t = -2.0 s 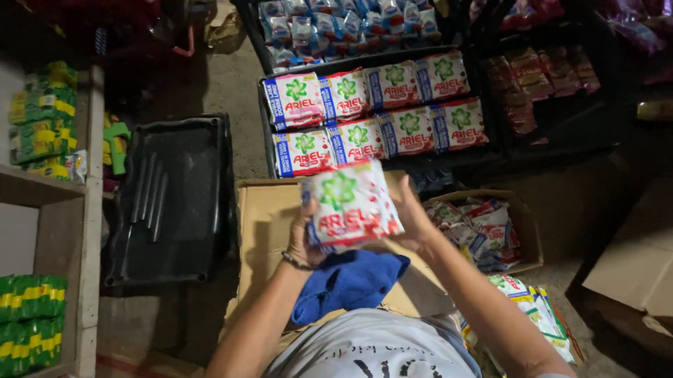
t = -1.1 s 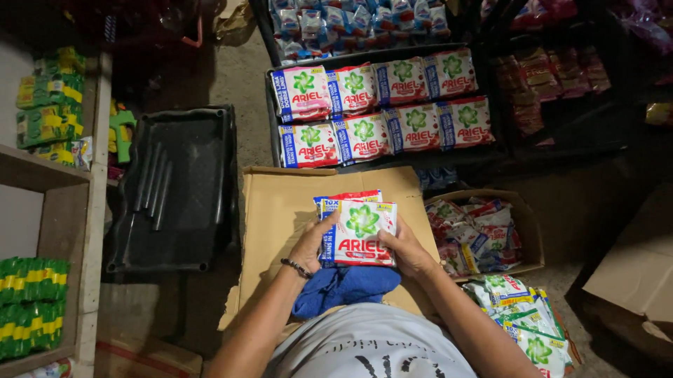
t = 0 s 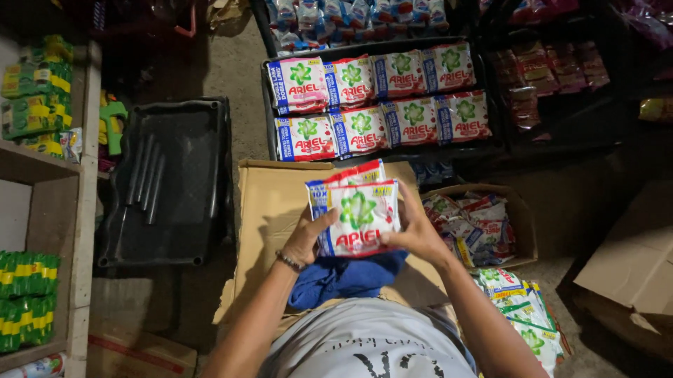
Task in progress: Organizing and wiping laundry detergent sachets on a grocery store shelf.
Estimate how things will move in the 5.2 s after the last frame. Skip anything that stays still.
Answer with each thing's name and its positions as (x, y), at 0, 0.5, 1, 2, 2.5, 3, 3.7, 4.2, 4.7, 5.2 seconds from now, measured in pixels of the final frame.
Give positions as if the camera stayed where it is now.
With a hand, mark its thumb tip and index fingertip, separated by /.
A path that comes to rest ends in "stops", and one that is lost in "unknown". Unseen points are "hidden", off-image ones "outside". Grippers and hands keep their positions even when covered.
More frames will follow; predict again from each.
folded stack of Ariel detergent sachets: (355, 214) (391, 222) (392, 221) (397, 226) (396, 228) (399, 226) (403, 224) (400, 213) (402, 217) (407, 216)
left hand: (337, 215)/(332, 199) (379, 254)/(370, 190) (383, 250)/(379, 193) (381, 250)/(385, 216) (381, 249)/(385, 215) (386, 247)/(389, 212) (391, 220)/(390, 205) (388, 175)/(382, 192) (402, 182)/(383, 198) (400, 207)/(388, 202)
right hand: (378, 243)/(395, 177) (410, 250)/(420, 195) (416, 204)/(410, 200) (446, 205)/(436, 200) (410, 218)/(413, 208) (418, 213)/(420, 203) (430, 216)/(429, 192) (429, 206)/(430, 199) (407, 219)/(426, 204) (419, 214)/(437, 204)

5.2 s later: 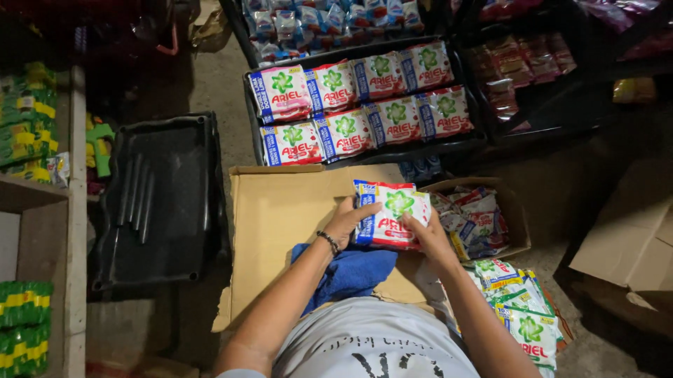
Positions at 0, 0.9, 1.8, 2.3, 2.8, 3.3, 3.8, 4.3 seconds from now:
folded stack of Ariel detergent sachets: (391, 215) (382, 223) (378, 222) (325, 168) (282, 123) (295, 117) (319, 74) (317, 80)
left hand: (383, 207)/(372, 203) (368, 219)/(360, 209) (371, 225)/(359, 209) (324, 175)/(307, 164) (275, 113)/(267, 120) (296, 117)/(280, 120) (311, 84)/(295, 74) (313, 75)/(303, 77)
right hand: (401, 212)/(420, 201) (392, 221)/(409, 204) (403, 219)/(410, 210) (344, 168)/(358, 152) (299, 119)/(316, 116) (310, 117)/(320, 113) (336, 81)/(347, 68) (329, 87)/(332, 70)

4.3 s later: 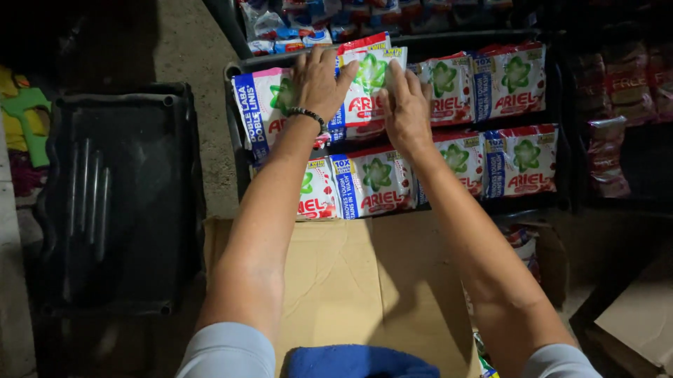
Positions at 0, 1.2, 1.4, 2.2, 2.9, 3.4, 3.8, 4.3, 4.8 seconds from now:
folded stack of Ariel detergent sachets: (366, 86) (367, 98) (367, 96) (408, 73) stops
blue cloth: (360, 363) (360, 363) (360, 363) (350, 333) (376, 312) (364, 322) (363, 347) (340, 305) (324, 310)
left hand: (356, 63)/(336, 55) (344, 65)/(339, 48) (307, 106)/(295, 83) (378, 337)/(365, 295) (361, 339)/(355, 312) (356, 347)/(351, 320) (346, 342)/(342, 319) (323, 302)/(323, 285) (291, 301)/(289, 281)
right hand: (381, 92)/(392, 63) (355, 146)/(362, 86) (361, 151)/(365, 82) outside outside/(365, 363) outside/(370, 373) outside (465, 267)/(462, 258) (440, 239)/(439, 220)

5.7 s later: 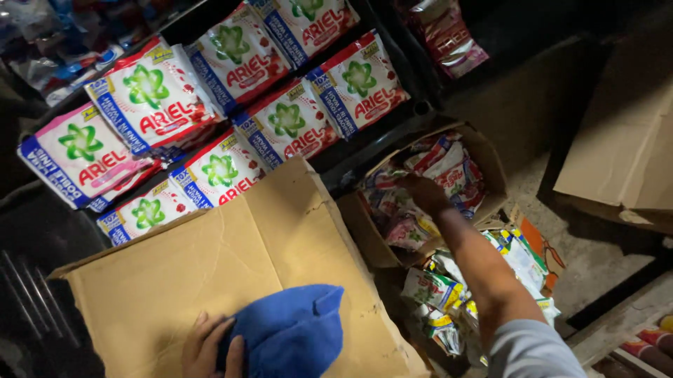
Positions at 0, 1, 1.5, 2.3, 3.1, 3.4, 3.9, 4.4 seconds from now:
blue cloth: (286, 331) outside outside (309, 355) outside outside outside outside
long strip of Ariel detergent sachets: (397, 189) outside outside outside outside outside outside outside
left hand: (242, 342)/(231, 324) (305, 371)/(282, 342) outside outside outside outside outside outside
right hand: (409, 188)/(397, 183) outside outside (324, 372)/(311, 328) outside outside outside outside

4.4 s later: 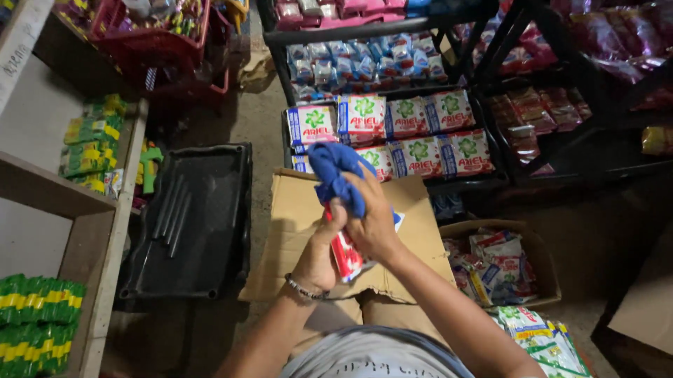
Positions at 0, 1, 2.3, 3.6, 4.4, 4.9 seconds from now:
blue cloth: (340, 178) (430, 179) (483, 184) (421, 167) (358, 194) (326, 225)
long strip of Ariel detergent sachets: (350, 247) (311, 214) (386, 177) (368, 233) (363, 244) (365, 247)
left hand: (330, 208)/(352, 196) (278, 178)/(306, 193) (252, 124)/(312, 131) (347, 266)/(348, 256) (346, 277)/(347, 260) (346, 271)/(345, 257)
right hand: (333, 204)/(337, 175) (445, 169)/(441, 168) (430, 189)/(461, 158) (402, 155)/(413, 147) (349, 210)/(353, 199) (338, 231)/(329, 222)

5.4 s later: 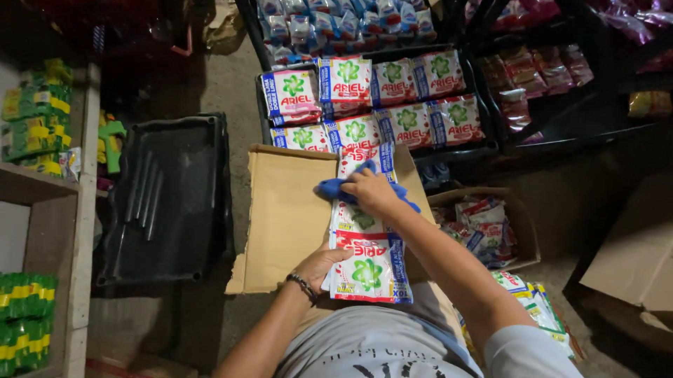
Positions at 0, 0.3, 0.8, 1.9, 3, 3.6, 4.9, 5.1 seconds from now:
blue cloth: (357, 186) (397, 182) (358, 215) (361, 208) (373, 264) (343, 246) (421, 219) (430, 236)
long strip of Ariel detergent sachets: (368, 226) (368, 221) (369, 221) (364, 210) (360, 211) (354, 206) (382, 160) (396, 160)
left hand: (352, 256)/(347, 238) (351, 254)/(346, 236) (352, 259)/(347, 237) (318, 218)/(356, 226) (338, 247)/(353, 250) (334, 253)/(348, 250) (326, 209)/(369, 223) (329, 207)/(368, 207)
right hand: (355, 191)/(346, 191) (396, 190)/(387, 192) (360, 225)/(354, 213) (358, 218)/(353, 206) (380, 288)/(368, 271) (347, 259)/(341, 242) (392, 162)/(405, 133) (416, 158)/(423, 139)

